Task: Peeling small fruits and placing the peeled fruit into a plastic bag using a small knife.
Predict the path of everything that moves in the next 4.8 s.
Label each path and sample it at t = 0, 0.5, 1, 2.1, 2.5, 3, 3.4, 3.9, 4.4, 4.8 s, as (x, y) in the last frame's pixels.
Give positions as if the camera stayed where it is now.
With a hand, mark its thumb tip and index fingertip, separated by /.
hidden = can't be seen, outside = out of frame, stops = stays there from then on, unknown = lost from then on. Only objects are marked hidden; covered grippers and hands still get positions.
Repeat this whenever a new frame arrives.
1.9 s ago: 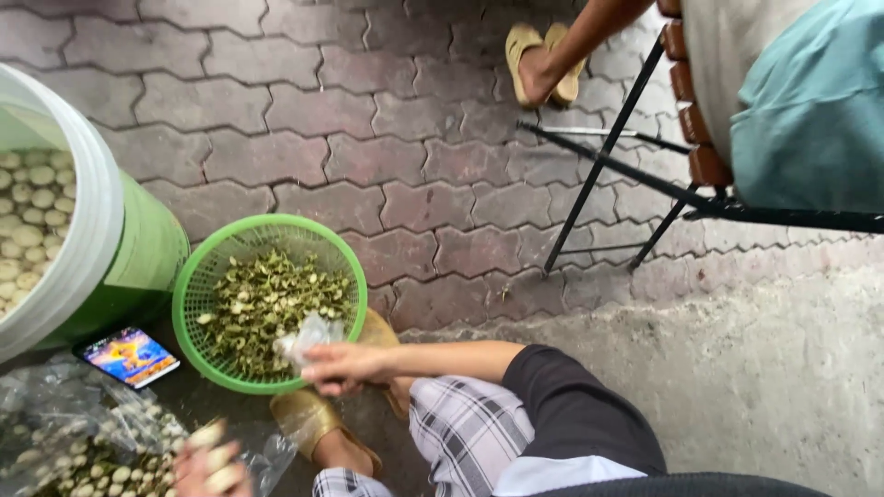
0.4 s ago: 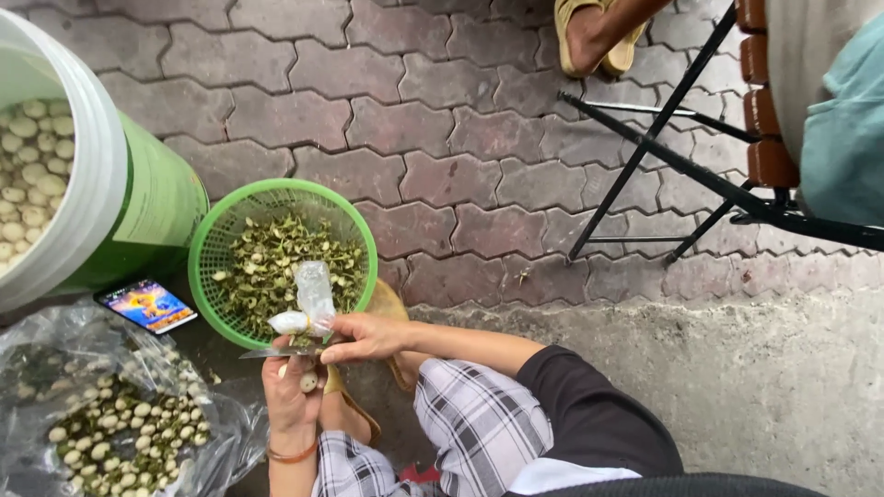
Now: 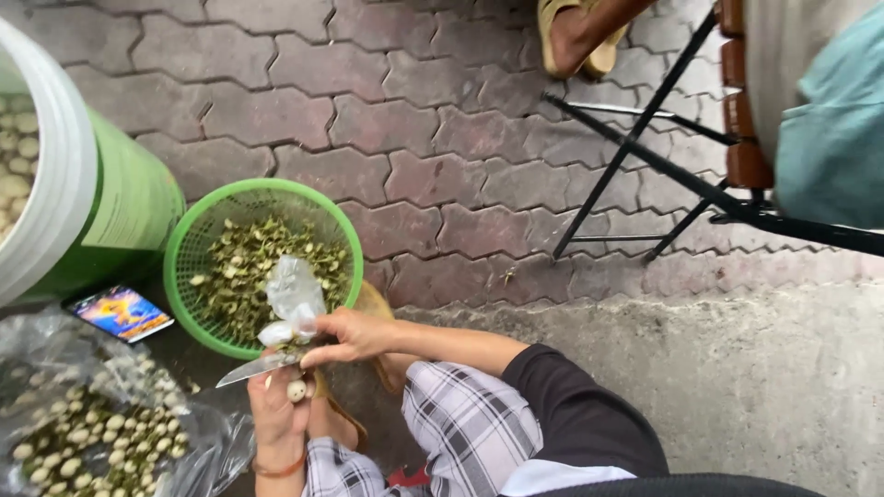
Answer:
small knife with dark handle: (274, 363) (315, 311) (316, 345) (331, 306) (333, 327) (329, 328) (324, 328) (303, 316) (295, 340) (304, 341)
handful of small white fruits: (294, 380) (310, 350) (277, 379) hidden hidden hidden hidden hidden hidden hidden
small round white fruit: hidden hidden hidden hidden hidden hidden hidden (208, 355) (272, 339) (273, 348)
left hand: (283, 360)/(290, 349) (313, 336)/(308, 328) (298, 352)/(289, 333) (13, 411)/(8, 411) (56, 404)/(7, 398) (102, 402)/(73, 394) (135, 449)/(129, 437) (210, 363)/(196, 351) (270, 340)/(266, 330) (273, 349)/(268, 338)
right hand: (308, 364)/(296, 348) (332, 321)/(338, 328) (319, 350)/(328, 347) (325, 308)/(315, 302) (312, 313)/(318, 317) (307, 316)/(314, 320) (301, 317)/(307, 319) (301, 310)/(285, 304) (305, 347)/(299, 345) (302, 341)/(294, 345)

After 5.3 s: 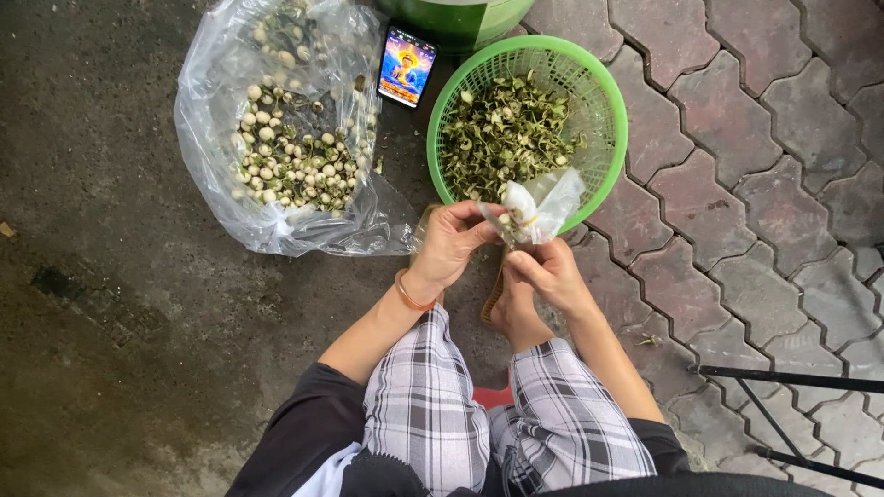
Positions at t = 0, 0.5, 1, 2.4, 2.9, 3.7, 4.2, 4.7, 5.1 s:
small knife with dark handle: (508, 239) (538, 226) (552, 217) (523, 245) (532, 241) (530, 226) (509, 242) (503, 248) (542, 238)
small round white fruit: hidden hidden hidden hidden hidden hidden (413, 181) (490, 232) (510, 242)
left hand: (501, 224)/(503, 207) (503, 232)/(509, 214) (319, 151)/(319, 140) (523, 240)/(521, 227) (510, 229)/(513, 215) (331, 155)/(321, 153) (410, 189)/(410, 165) (497, 242)/(493, 221) (508, 245)/(518, 229)
right hand: (508, 251)/(511, 268) (542, 230)/(530, 217) (557, 218)/(555, 205) (526, 254)/(526, 249) (535, 245)/(526, 244) (544, 207)/(534, 252) (509, 236)/(503, 205) (501, 263)/(499, 261) (543, 243)/(524, 241)

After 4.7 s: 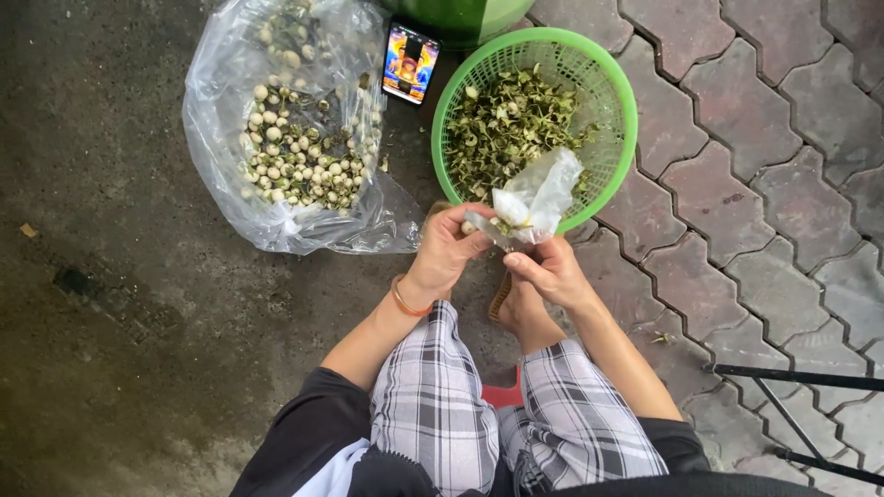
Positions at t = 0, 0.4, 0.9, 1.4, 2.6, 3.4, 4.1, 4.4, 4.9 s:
small knife with dark handle: (508, 242) (548, 231) (548, 222) (534, 219) (502, 245) (558, 237) (532, 236) (483, 244) (507, 242)
small round white fruit: (495, 225) (514, 235) (475, 222) hidden hidden hidden hidden hidden hidden
small round white fruit: hidden hidden hidden (310, 175) (494, 226) hidden hidden hidden hidden
small round white fruit: hidden hidden hidden hidden hidden hidden hidden (461, 216) (498, 223)
left hand: (501, 236)/(497, 214) (512, 238)/(522, 221) (477, 231)/(480, 198) (320, 178)/(316, 172) (492, 231)/(497, 215) (390, 191)/(387, 185) (334, 171)/(328, 160) (456, 217)/(457, 204) (497, 228)/(501, 205)
right hand: (506, 257)/(504, 254) (549, 236)/(529, 235) (549, 222)/(548, 202) (537, 214)/(531, 210) (503, 260)/(500, 265) (553, 224)/(557, 198) (527, 231)/(522, 210) (486, 257)/(479, 256) (506, 252)/(511, 239)

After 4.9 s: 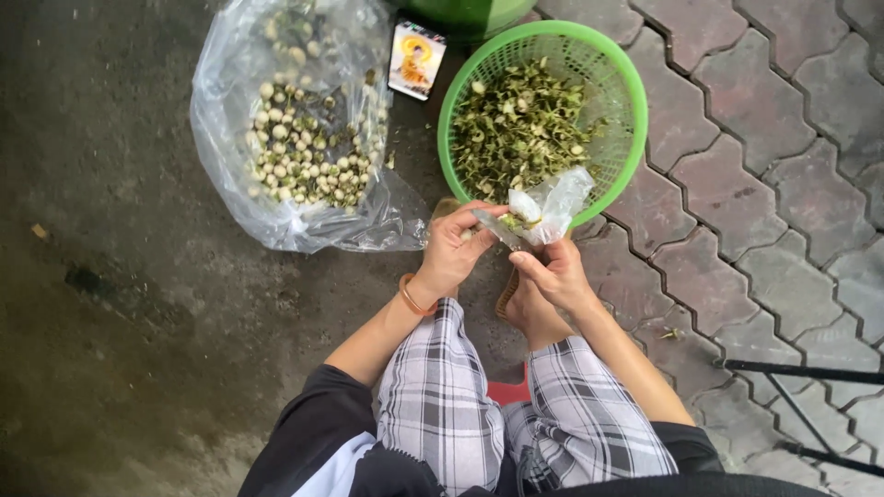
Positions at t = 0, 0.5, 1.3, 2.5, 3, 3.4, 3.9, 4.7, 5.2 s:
small knife with dark handle: (514, 240) (533, 239) (563, 218) (516, 240) (529, 227) (541, 241) (563, 221) (557, 215) (557, 215)
small round white fruit: hidden hidden hidden (507, 214) (522, 225) (519, 217) (493, 194) hidden hidden
left hand: (504, 226)/(508, 204) (522, 223)/(526, 206) (379, 173)/(373, 169) (506, 218)/(509, 202) (524, 230)/(522, 210) (515, 220)/(518, 209) (483, 178)/(506, 176) (391, 93)/(395, 77) (411, 100)/(404, 32)
right hand: (513, 250)/(518, 237) (537, 245)/(532, 232) (570, 210)/(563, 236) (518, 251)/(510, 258) (533, 241)/(529, 233) (537, 250)/(534, 223) (569, 221)/(558, 197) (555, 214)/(551, 214) (557, 216)/(551, 210)

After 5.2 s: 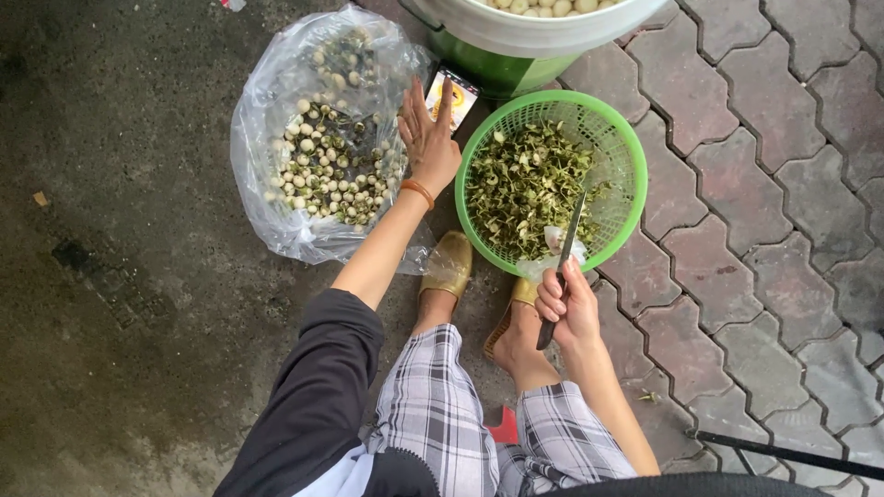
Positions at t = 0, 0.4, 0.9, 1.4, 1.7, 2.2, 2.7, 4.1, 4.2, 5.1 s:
small knife with dark handle: (564, 262) (569, 263) (560, 264) (546, 265) (540, 267) (516, 280) (545, 283) (547, 265) (543, 262) (534, 273)
small round white fruit: hidden hidden hidden (324, 192) (379, 186) (514, 260) (528, 273) hidden hidden hidden
left hand: (440, 139)/(447, 80) (432, 143)/(429, 83) (305, 178)/(282, 162) (331, 194)/(321, 176) (389, 192)/(383, 173) (516, 271)/(514, 247) (531, 283)/(533, 260) (346, 207)/(339, 199) (343, 203)/(336, 194) (523, 254)/(522, 237)
right hand: (564, 264)/(559, 257) (569, 263)/(567, 268) (562, 260)/(562, 266) (550, 254)/(550, 256) (545, 261)/(546, 255) (517, 293)/(511, 307) (541, 285)/(540, 276) (547, 268)/(547, 274) (541, 266)/(543, 265) (531, 277)/(531, 287)

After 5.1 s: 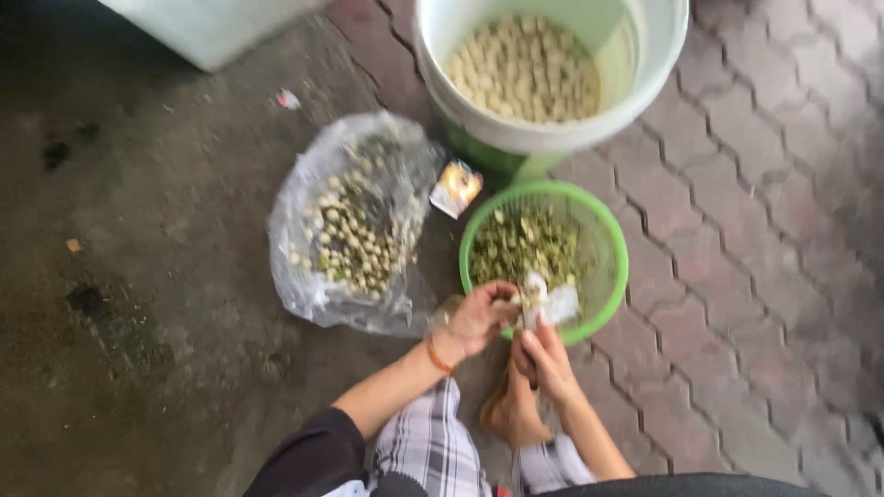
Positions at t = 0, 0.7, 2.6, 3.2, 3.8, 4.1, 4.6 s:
small knife with dark handle: (528, 329) (523, 331) (563, 368) (569, 349) (548, 325) (538, 347) (536, 344)
small round white fruit: hidden hidden hidden hidden (476, 279) (524, 322) (531, 346)
left hand: (518, 309)/(517, 294) (524, 325)/(523, 312) (352, 259)/(342, 252) (358, 270)/(358, 264) (481, 287)/(488, 271) (528, 330)/(526, 314) (534, 338)/(536, 322)
right hand: (525, 331)/(525, 342) (523, 337)/(527, 329) (565, 359)/(558, 368) (568, 348)/(553, 328) (551, 346)/(543, 335) (534, 363)/(536, 330) (536, 356)/(537, 339)

